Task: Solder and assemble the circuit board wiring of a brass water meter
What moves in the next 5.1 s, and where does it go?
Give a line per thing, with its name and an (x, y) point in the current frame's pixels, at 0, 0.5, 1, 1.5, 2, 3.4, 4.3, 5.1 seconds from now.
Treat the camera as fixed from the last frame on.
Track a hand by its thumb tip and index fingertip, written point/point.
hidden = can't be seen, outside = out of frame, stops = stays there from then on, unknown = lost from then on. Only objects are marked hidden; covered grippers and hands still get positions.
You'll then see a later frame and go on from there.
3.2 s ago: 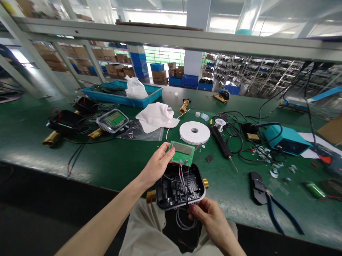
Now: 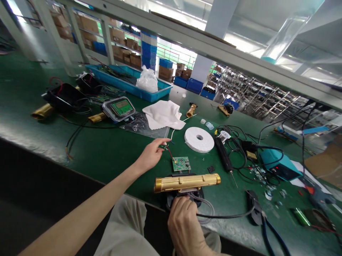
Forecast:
small black plastic cable clamp: (211, 169) (211, 169) (211, 169) (211, 169) (211, 169) (211, 169) (223, 179) (222, 183)
left hand: (161, 151)/(171, 142) (178, 210)/(170, 183) (180, 205)/(178, 174) (181, 206)/(178, 172) (180, 207)/(178, 173) (177, 201)/(179, 173) (176, 197)/(177, 171) (176, 202)/(178, 173)
right hand: (181, 209)/(182, 202) (189, 221)/(185, 207) (191, 225)/(184, 208) (190, 218)/(188, 203) (194, 206)/(188, 202) unknown

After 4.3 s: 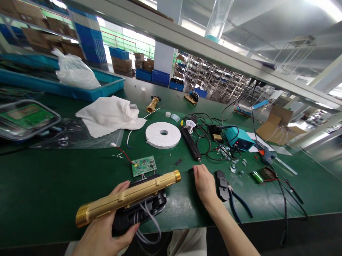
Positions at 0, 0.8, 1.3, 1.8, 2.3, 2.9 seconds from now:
brass water meter with black housing: (136, 202) (141, 199) (138, 203) (140, 202) (140, 201) (143, 199)
left hand: (134, 216)/(129, 185) (132, 223)/(130, 186) (133, 231)/(130, 188) (131, 231)/(129, 187) (131, 228)/(131, 186) outside/(136, 234)
right hand: (193, 169)/(192, 174) (192, 180)/(191, 180) (135, 243)/(130, 229) (138, 235)/(131, 222) (139, 239)/(131, 222) (141, 239)/(130, 226)

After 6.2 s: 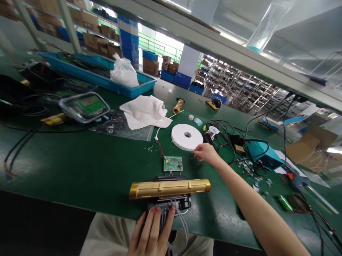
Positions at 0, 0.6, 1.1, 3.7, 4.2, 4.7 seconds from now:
black electric screwdriver: (208, 140) (208, 140) (208, 140) hidden hidden (198, 215)
right hand: (193, 147)/(195, 150) (164, 215)/(162, 214) (163, 214)/(161, 212) unknown

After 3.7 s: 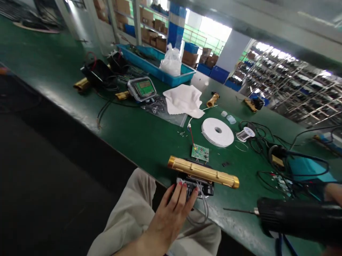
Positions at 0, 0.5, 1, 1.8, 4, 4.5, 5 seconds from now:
black electric screwdriver: hidden hidden (241, 190) (231, 184) outside (289, 152) (329, 162)

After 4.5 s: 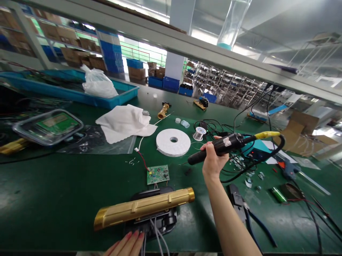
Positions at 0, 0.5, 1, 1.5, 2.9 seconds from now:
brass water meter with black housing: hidden (149, 214) (145, 220) (143, 224) (147, 219)
black electric screwdriver: (218, 148) (235, 151) (211, 230) (202, 240) (133, 230)
right hand: (208, 143)/(216, 138) (223, 145)/(231, 137) (229, 214)/(230, 189) (216, 226)/(217, 196) (110, 229)/(120, 217)

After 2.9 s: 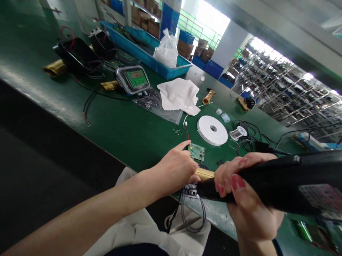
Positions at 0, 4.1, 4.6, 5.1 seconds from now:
brass water meter with black housing: (198, 179) (154, 157) (143, 140) (136, 128)
green circuit board with wires: (197, 151) (110, 114) hidden hidden
black electric screwdriver: (275, 185) (241, 157) stops
left hand: (200, 180)/(191, 175) (109, 118)/(120, 119) unknown
right hand: (231, 174)/(244, 170) (170, 158)/(163, 156) unknown

